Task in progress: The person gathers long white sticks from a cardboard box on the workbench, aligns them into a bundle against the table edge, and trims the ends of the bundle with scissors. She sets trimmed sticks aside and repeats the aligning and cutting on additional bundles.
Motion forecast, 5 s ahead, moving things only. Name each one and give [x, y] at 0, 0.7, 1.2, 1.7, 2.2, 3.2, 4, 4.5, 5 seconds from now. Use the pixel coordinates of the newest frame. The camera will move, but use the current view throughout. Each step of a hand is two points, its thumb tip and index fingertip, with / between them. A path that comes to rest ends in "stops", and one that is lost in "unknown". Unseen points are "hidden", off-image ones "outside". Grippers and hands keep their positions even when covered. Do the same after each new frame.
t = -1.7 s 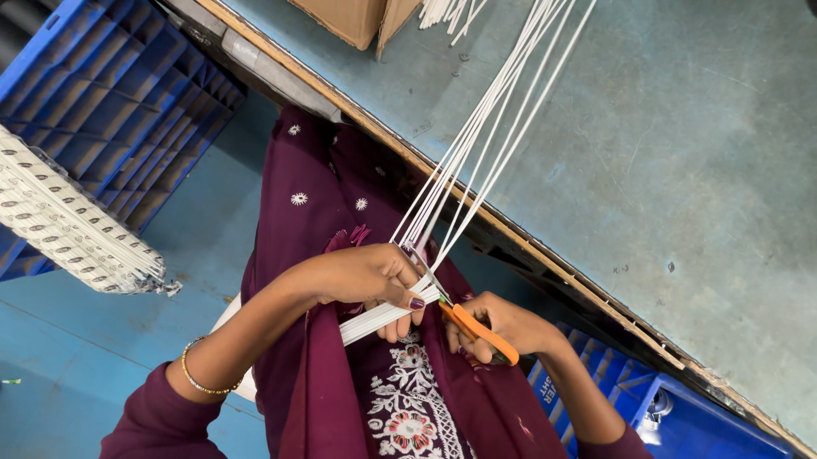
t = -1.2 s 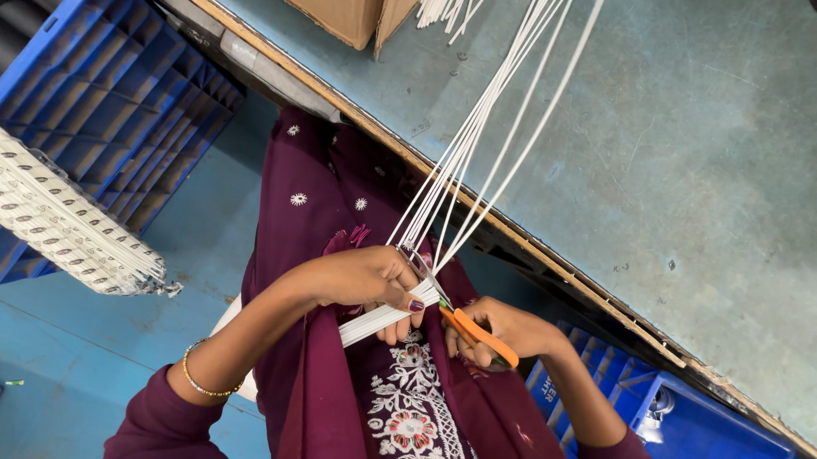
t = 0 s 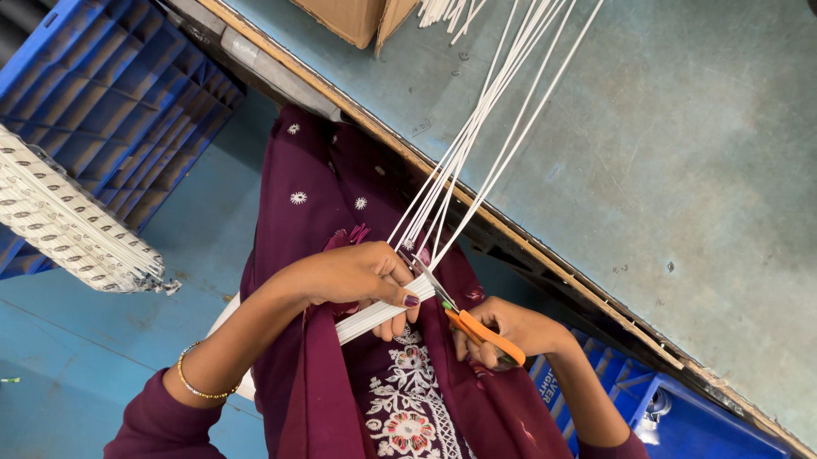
orange-handled scissors: [460, 315] [458, 317] [451, 316] [468, 314] [470, 319] [404, 286] [706, 176] [710, 173] [703, 174]
bundle of long white sticks: [472, 140] [468, 143] [463, 143] [472, 135] [501, 105] [488, 97] hidden hidden [492, 94]
left hand: [411, 301]/[409, 318] [415, 308]/[415, 325] [411, 309]/[412, 326] [407, 300]/[409, 316] [402, 264]/[398, 281] [348, 252]/[344, 270] unknown
right hand: [469, 363]/[471, 356] [468, 369]/[469, 356] [451, 353]/[456, 354] [480, 374]/[450, 337] [482, 367]/[479, 357] [417, 333]/[421, 334] [672, 189]/[655, 190] [684, 183]/[666, 184] [669, 186]/[659, 184]

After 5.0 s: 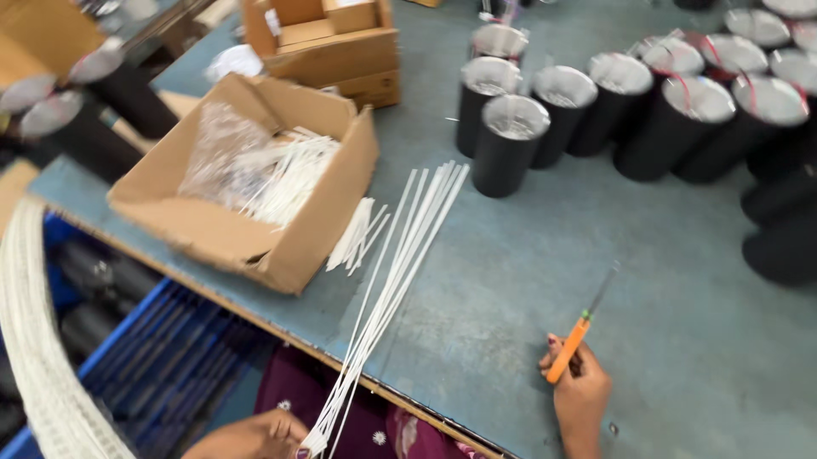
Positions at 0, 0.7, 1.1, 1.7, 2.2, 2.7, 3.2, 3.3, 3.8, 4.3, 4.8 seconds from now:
orange-handled scissors: [581, 326] [561, 330] [542, 327] [542, 327] [542, 327] [542, 327] [542, 327] [542, 327] [542, 327] [526, 337] outside
bundle of long white sticks: [388, 300] [371, 291] [379, 286] [380, 292] [386, 293] [388, 291] [390, 300] [387, 287] [378, 302] [365, 313] [355, 317]
open cardboard box of white sticks: [253, 179] [253, 179] [253, 179] [192, 178] [201, 202] [206, 274] stops
left hand: [300, 456]/[312, 456] [301, 445]/[313, 454] [307, 437]/[325, 439] [298, 452]/outside outside [297, 438]/[302, 453] [336, 441]/[343, 456] [348, 446]/outside [339, 449]/outside [318, 455]/outside outside
right hand: [553, 343]/[551, 342] [557, 355]/[588, 344] [352, 201]/[375, 197] [254, 194]/[263, 208] [221, 170]/[247, 159] [365, 316]/[365, 300] [378, 399]/[364, 397] [442, 391]/[435, 387] [542, 378]/[558, 368] [524, 382]/[536, 374] outside

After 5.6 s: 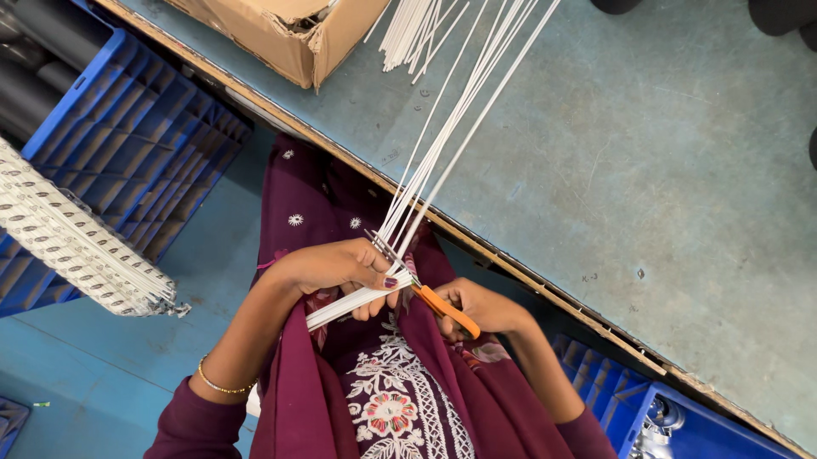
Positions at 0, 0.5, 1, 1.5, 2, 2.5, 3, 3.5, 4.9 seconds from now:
orange-handled scissors: [424, 291] [435, 302] [435, 301] [433, 303] [432, 304] [434, 314] [441, 319] [447, 323] [544, 293]
bundle of long white sticks: [449, 130] [454, 133] [451, 132] [445, 134] [442, 135] [438, 142] [428, 146] [436, 145] [436, 145]
left hand: [394, 285]/[389, 304] [396, 288]/[393, 305] [393, 286]/[388, 303] [398, 293]/[394, 313] [397, 295]/[393, 314] [395, 301]/[393, 319] [386, 300]/[384, 316] [377, 304]/[381, 321] unknown
right hand: [435, 328]/[430, 321] [446, 342]/[451, 332] [444, 338]/[442, 333] [449, 347]/[454, 333] [437, 342]/[447, 335] [449, 363]/[449, 342] [452, 359]/[468, 354] [451, 355]/[471, 356] [543, 352]/[493, 310]

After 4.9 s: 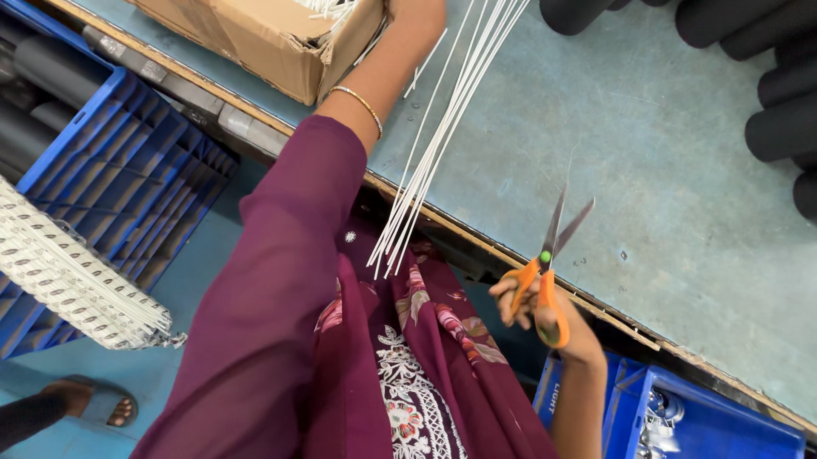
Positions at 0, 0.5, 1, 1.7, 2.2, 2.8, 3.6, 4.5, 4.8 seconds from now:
orange-handled scissors: [544, 265] [592, 192] stops
bundle of long white sticks: [449, 128] [449, 128] [447, 115] [442, 129] [453, 140] [468, 148] [475, 148] stops
right hand: [551, 313]/[498, 291] [604, 211]/[615, 212] [420, 239]/[406, 239] [411, 241]/[404, 245] [428, 243]/[421, 248] [447, 244]/[450, 260] [432, 292]/[470, 253] [467, 261]/[467, 264] [457, 263]/[448, 267]

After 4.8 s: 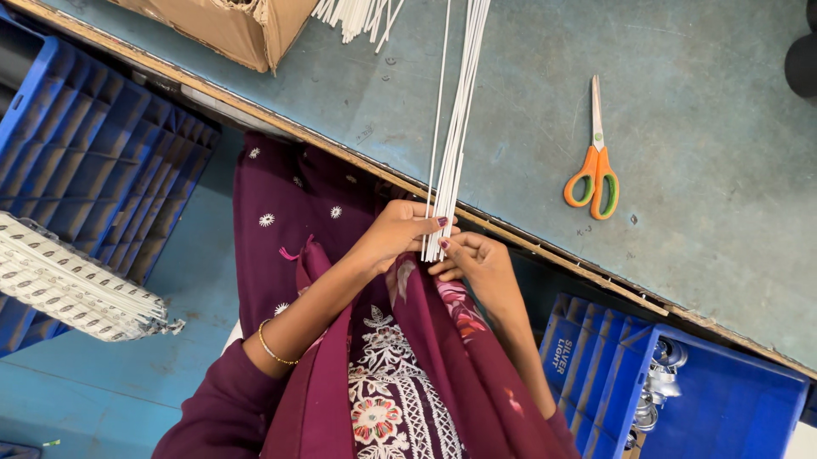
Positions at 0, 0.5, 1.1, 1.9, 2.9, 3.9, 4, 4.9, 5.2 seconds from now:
bundle of long white sticks: [457, 121] [460, 121] [459, 119] [461, 118] [462, 125] [464, 133] [463, 133] [464, 145] [471, 155]
left hand: [441, 220]/[450, 222] [446, 221]/[459, 220] [449, 221]/[460, 220] [450, 226]/[460, 229] [446, 231]/[458, 234] [452, 238]/[464, 238] [449, 238]/[461, 240] [419, 291]/[428, 296] [420, 304]/[426, 309]
right hand: [448, 244]/[438, 247] [451, 242]/[438, 252] [426, 277]/[469, 236] [425, 267]/[475, 231] [444, 274]/[466, 230] [430, 279]/[472, 237] [446, 269]/[472, 234] [439, 226]/[428, 229] [447, 223]/[433, 226]

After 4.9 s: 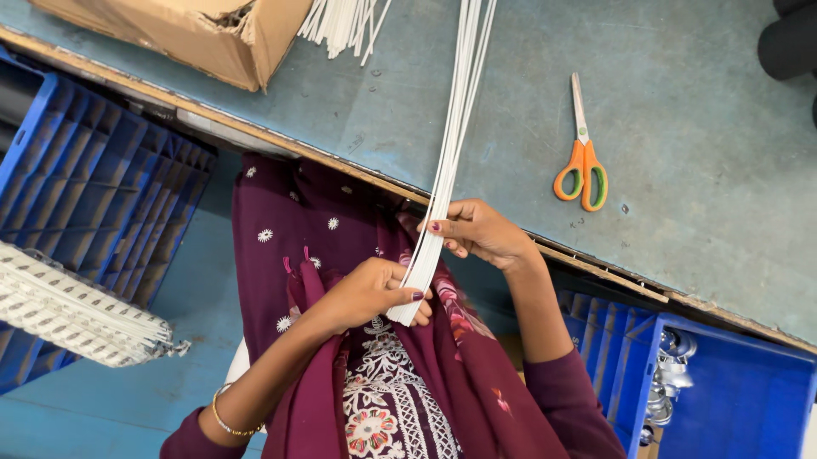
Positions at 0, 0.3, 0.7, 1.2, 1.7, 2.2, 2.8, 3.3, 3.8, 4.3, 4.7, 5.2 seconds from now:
orange-handled scissors: [582, 144] [582, 144] [582, 144] [582, 144] [582, 144] [582, 144] [582, 144] [584, 163] [483, 264] [436, 208] [434, 207] [438, 219]
bundle of long white sticks: [452, 147] [459, 156] [475, 164] [491, 158] [509, 150] [517, 145] [492, 134] [479, 121] [476, 136] [476, 150] stops
left hand: [419, 292]/[428, 296] [420, 304]/[426, 309] [423, 305]/[430, 309] [424, 299]/[434, 304] [451, 246]/[462, 247] [463, 206]/[467, 214] [438, 185]/[439, 196] [416, 166]/[419, 176] [409, 174]/[414, 185] [404, 182]/[411, 191] stops
right hand: [434, 226]/[423, 231] [440, 223]/[427, 228] [450, 228]/[438, 229] [455, 225]/[446, 225] [468, 211]/[460, 209] [500, 179]/[490, 174] [592, 199]/[615, 176] [584, 199]/[608, 193] [497, 300]/[465, 296] [446, 249]/[415, 245] [455, 250]/[429, 257] [445, 255]/[441, 267]

